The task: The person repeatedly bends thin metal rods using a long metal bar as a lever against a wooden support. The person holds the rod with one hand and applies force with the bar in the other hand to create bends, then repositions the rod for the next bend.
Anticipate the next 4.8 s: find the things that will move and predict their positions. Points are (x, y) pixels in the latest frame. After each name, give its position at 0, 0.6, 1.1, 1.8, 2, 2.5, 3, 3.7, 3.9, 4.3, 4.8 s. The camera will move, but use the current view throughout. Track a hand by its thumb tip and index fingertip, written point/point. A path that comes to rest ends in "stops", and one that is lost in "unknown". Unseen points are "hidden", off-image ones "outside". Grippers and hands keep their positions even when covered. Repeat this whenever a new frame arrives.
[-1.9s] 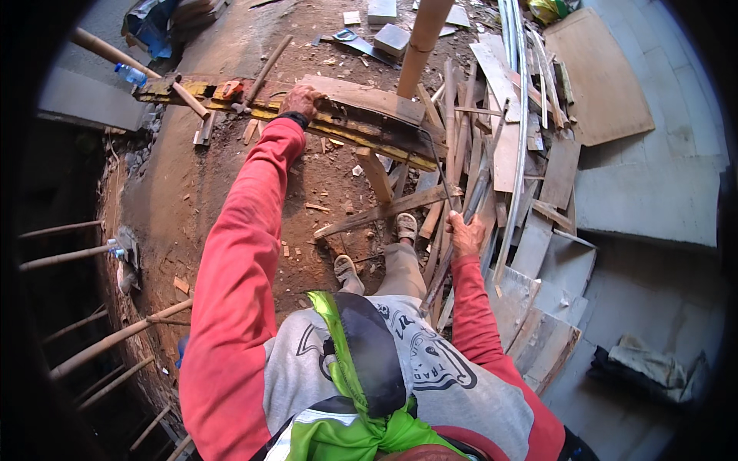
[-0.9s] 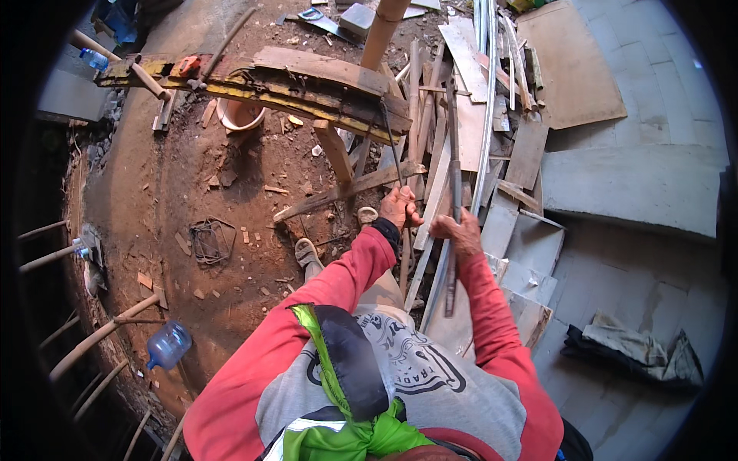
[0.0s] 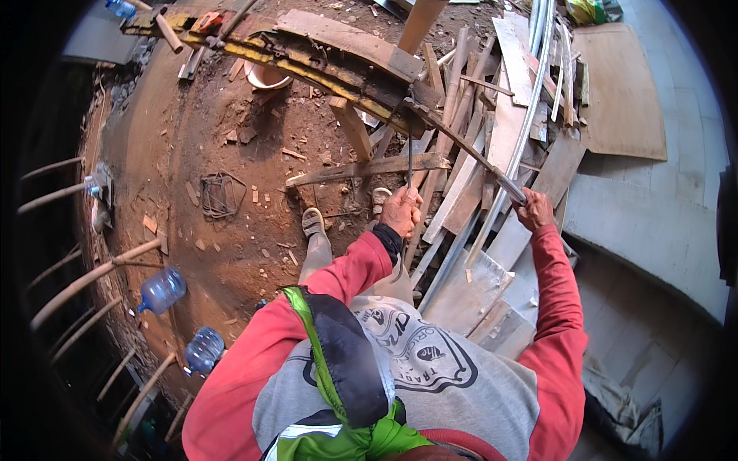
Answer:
thin bent metal rod: (411, 148) (409, 150) (386, 150) (386, 142) (390, 129) (398, 133) (585, 35) (365, 41) (375, 60) (376, 66) (374, 74)
long metal bending bar: (484, 164) (488, 152) (454, 192) (452, 203) (455, 197) (451, 254) (486, 315) (500, 200) (498, 168) (483, 156) (533, 137)
left hand: (413, 184)/(417, 200) (410, 187)/(412, 203) (377, 184)/(378, 200) (370, 177)/(368, 183) (373, 175)/(373, 173) (383, 166)/(383, 160) (381, 191)/(394, 193) (303, 118)/(306, 116) (307, 134)/(307, 126) (300, 134)/(302, 125) (291, 142)/(294, 132)
right hand: (513, 200)/(519, 196) (526, 191)/(531, 188) (476, 242)/(479, 239) (459, 246)/(464, 243) (452, 246)/(462, 248) (401, 290)/(405, 295) (420, 314)/(410, 321) (451, 245)/(453, 250) (458, 221)/(463, 235) (464, 229)/(473, 240) (571, 167)/(578, 160)

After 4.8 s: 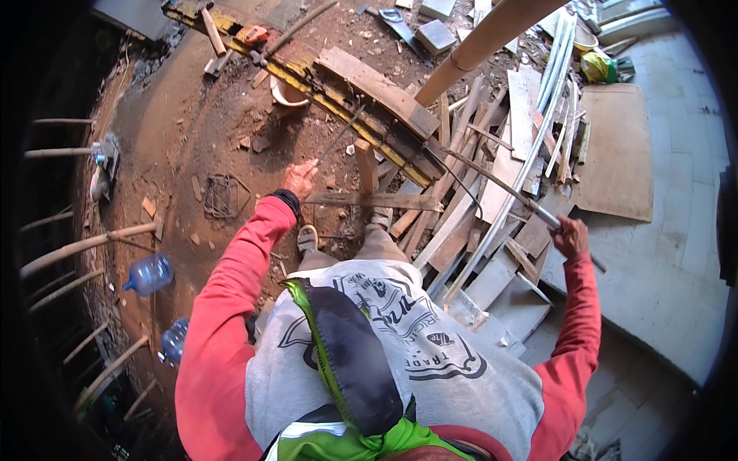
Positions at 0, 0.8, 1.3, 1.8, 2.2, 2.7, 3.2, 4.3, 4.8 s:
long metal bending bar: (521, 198) (515, 152) (511, 159) (512, 131) (508, 130) (503, 155) (468, 236) (438, 242) (478, 222)
right hand: (550, 228)/(557, 223) (555, 147)/(555, 145) (550, 159)/(550, 156) (548, 116)/(548, 113) (543, 114)/(543, 113) (537, 145)/(536, 143) (482, 266)/(486, 264) (449, 277)/(451, 276) (504, 250)/(506, 246)

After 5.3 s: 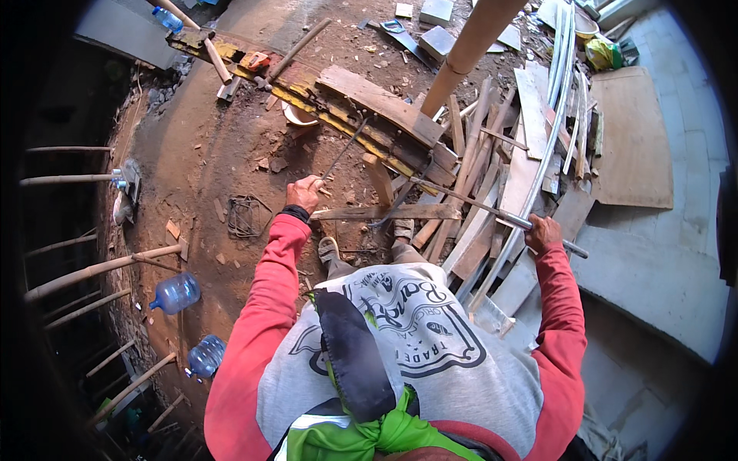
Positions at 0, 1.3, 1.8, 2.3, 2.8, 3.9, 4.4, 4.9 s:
thin bent metal rod: (392, 131) (365, 137) (323, 91) (326, 100) (326, 136) (436, 256) (506, 142) (375, 223)
long metal bending bar: (498, 212) (468, 244) (441, 253) (422, 250) (392, 263) (409, 277) (461, 294) (468, 238)
left hand: (320, 181)/(321, 179) (327, 141)/(343, 132) (342, 110)/(343, 103) (341, 113)/(344, 107) (336, 135)/(338, 134) (439, 261)/(442, 258) (516, 160)/(522, 161) (367, 224)/(374, 220)
right hand: (531, 229)/(532, 224) (438, 282)/(442, 289) (402, 300)/(410, 304) (384, 291)/(388, 301) (361, 298)/(356, 310) (401, 311)/(398, 322) (421, 309)/(415, 313) (445, 294)/(450, 299)

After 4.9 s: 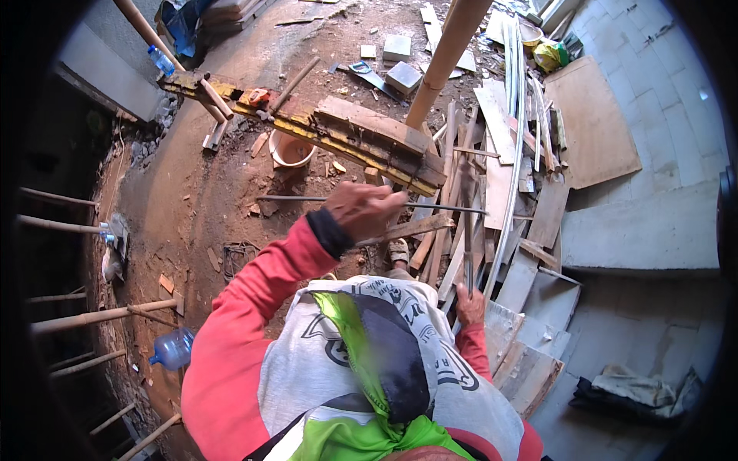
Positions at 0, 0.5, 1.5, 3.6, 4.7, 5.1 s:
thin bent metal rod: (398, 204) (308, 255) (303, 265) (359, 236) (362, 202) (361, 199)
long metal bending bar: (467, 230) (439, 192) (420, 168) (421, 193) (491, 215) (459, 217)
left hand: (391, 207)/(396, 202) (311, 259)/(309, 254) (311, 267)/(308, 264) (371, 254)/(357, 244) (412, 231)/(407, 227) (417, 232)/(408, 229)
right hand: (458, 285)/(463, 291) (466, 228)/(477, 225) (444, 213)/(450, 215) (437, 229)/(446, 231) (481, 264)/(479, 280) (470, 264)/(478, 272)

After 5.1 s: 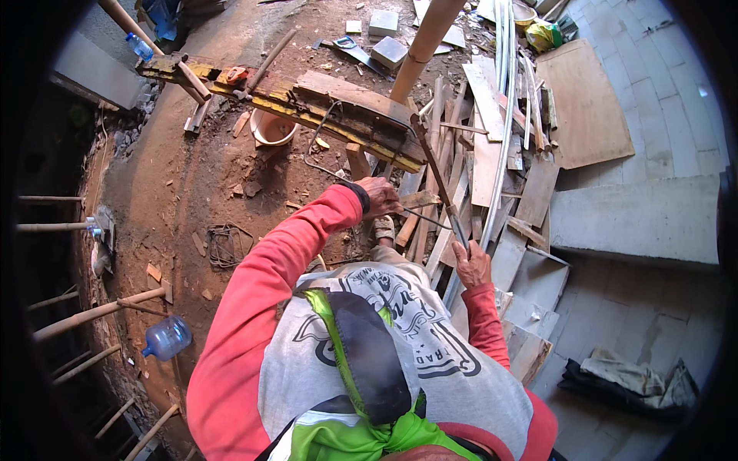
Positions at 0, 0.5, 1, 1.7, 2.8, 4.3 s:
thin bent metal rod: (340, 177) (339, 179) (335, 178) (333, 176) (321, 175) (321, 181)
long metal bending bar: (444, 194) (446, 200) (389, 162) (390, 161) (436, 155) (462, 138)
left hand: (400, 210)/(391, 207) (396, 212)/(387, 207) (397, 212)/(389, 207) (382, 209)/(380, 203) (311, 142)/(308, 144) (308, 155)/(305, 150)
right hand: (456, 243)/(465, 252) (457, 250)/(465, 254) (416, 194)/(430, 190) (414, 188)/(426, 181) (460, 187)/(472, 185) (493, 167)/(499, 162)

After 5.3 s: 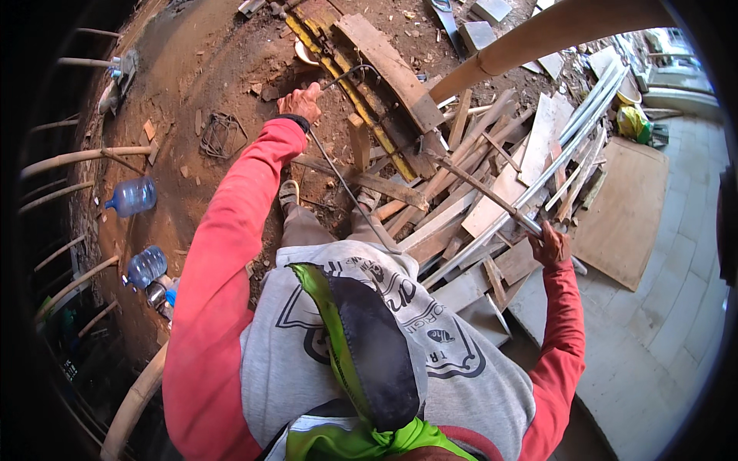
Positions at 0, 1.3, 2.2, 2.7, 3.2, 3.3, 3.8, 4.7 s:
thin bent metal rod: (314, 136) (310, 136) (309, 132) (317, 119) (455, 94) (483, 76) (408, 109) (338, 147)
long metal bending bar: (507, 207) (488, 199) (465, 228) (433, 244) (508, 242) (522, 241) (521, 251) (474, 175)
left hand: (311, 98)/(314, 93) (314, 95)/(310, 93) (317, 91)/(311, 92) (332, 89)/(328, 87) (432, 52)/(435, 56) (467, 65)/(469, 62) (374, 19)/(377, 29) (375, 75)/(360, 72)
right hand: (529, 235)/(540, 227) (509, 222)/(520, 219) (487, 275)/(491, 277) (428, 308)/(434, 309) (447, 315)/(454, 317) (454, 313)/(459, 315) (442, 316)/(444, 320) (446, 276)/(457, 280)

